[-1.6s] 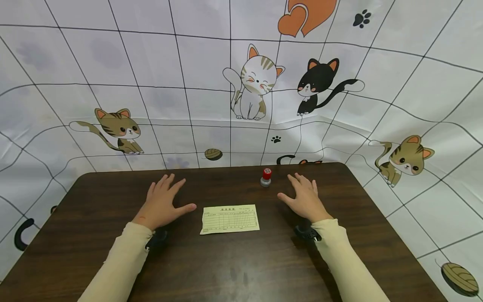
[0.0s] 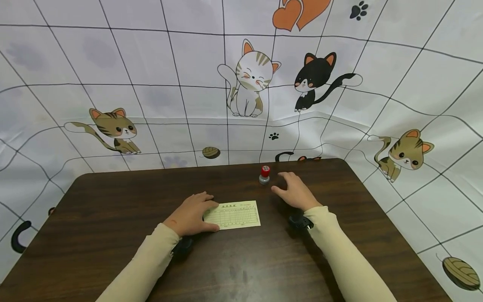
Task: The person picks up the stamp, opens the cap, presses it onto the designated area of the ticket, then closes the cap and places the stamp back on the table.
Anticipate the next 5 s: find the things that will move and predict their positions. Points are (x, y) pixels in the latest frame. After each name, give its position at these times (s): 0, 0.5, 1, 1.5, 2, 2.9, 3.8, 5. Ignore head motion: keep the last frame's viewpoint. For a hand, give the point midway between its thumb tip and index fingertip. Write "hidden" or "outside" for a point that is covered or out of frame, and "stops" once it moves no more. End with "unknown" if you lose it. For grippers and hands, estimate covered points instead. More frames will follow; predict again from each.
red and grey stamp: (265, 173) (265, 173) (264, 173) (263, 172) (259, 175) (249, 180) (238, 187) (233, 194)
round grey stamp cap: (264, 180) (264, 180) (262, 180) (258, 179) (253, 180) (241, 185) (227, 190) (220, 194)
left hand: (217, 215) (219, 212) (219, 211) (219, 212) (219, 213) (219, 213) (226, 190) (223, 197)
right hand: (272, 180) (264, 171) (261, 171) (261, 173) (258, 175) (248, 181) (238, 188) (231, 195)

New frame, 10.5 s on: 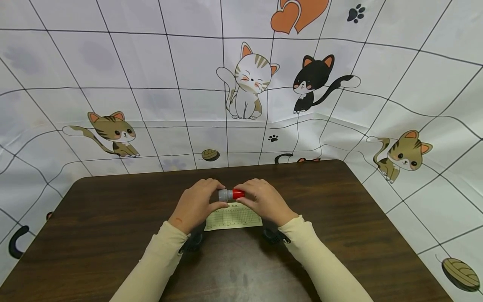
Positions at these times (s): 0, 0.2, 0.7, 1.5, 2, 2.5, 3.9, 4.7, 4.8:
red and grey stamp: (235, 195) (235, 194) (235, 195) (237, 191) (237, 192) (237, 191) (236, 190) (242, 184) (243, 184)
round grey stamp cap: (222, 195) (222, 195) (222, 195) (223, 192) (223, 193) (222, 192) (222, 191) (212, 185) (210, 186)
left hand: (223, 197) (224, 196) (224, 197) (224, 193) (223, 194) (223, 194) (223, 193) (214, 185) (212, 186)
right hand: (233, 195) (233, 194) (234, 195) (235, 192) (235, 192) (235, 192) (235, 190) (242, 186) (244, 185)

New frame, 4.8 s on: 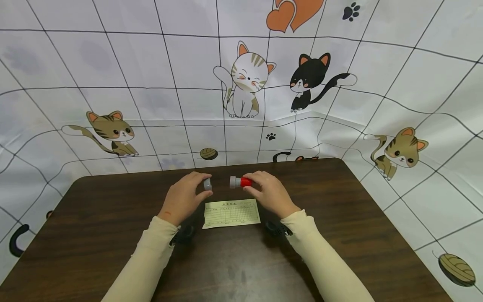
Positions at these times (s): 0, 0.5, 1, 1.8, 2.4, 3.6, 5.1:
red and grey stamp: (241, 182) (245, 182) (248, 182) stops
round grey stamp cap: (208, 185) (195, 186) (186, 190) (182, 192) (186, 194) hidden (181, 192)
left hand: (210, 185) (196, 186) (187, 190) (183, 192) (187, 195) (203, 193) (216, 213)

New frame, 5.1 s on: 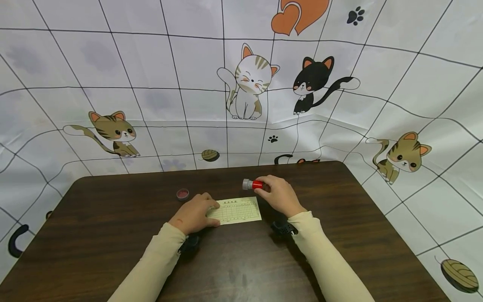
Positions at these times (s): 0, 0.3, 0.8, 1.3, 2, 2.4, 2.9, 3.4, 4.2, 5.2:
red and grey stamp: (253, 185) (254, 184) (257, 180) (255, 179) (251, 184) (246, 196) (247, 202) stops
right hand: (253, 187) (254, 185) (256, 183) (254, 179) (248, 181) (241, 194) (242, 201) stops

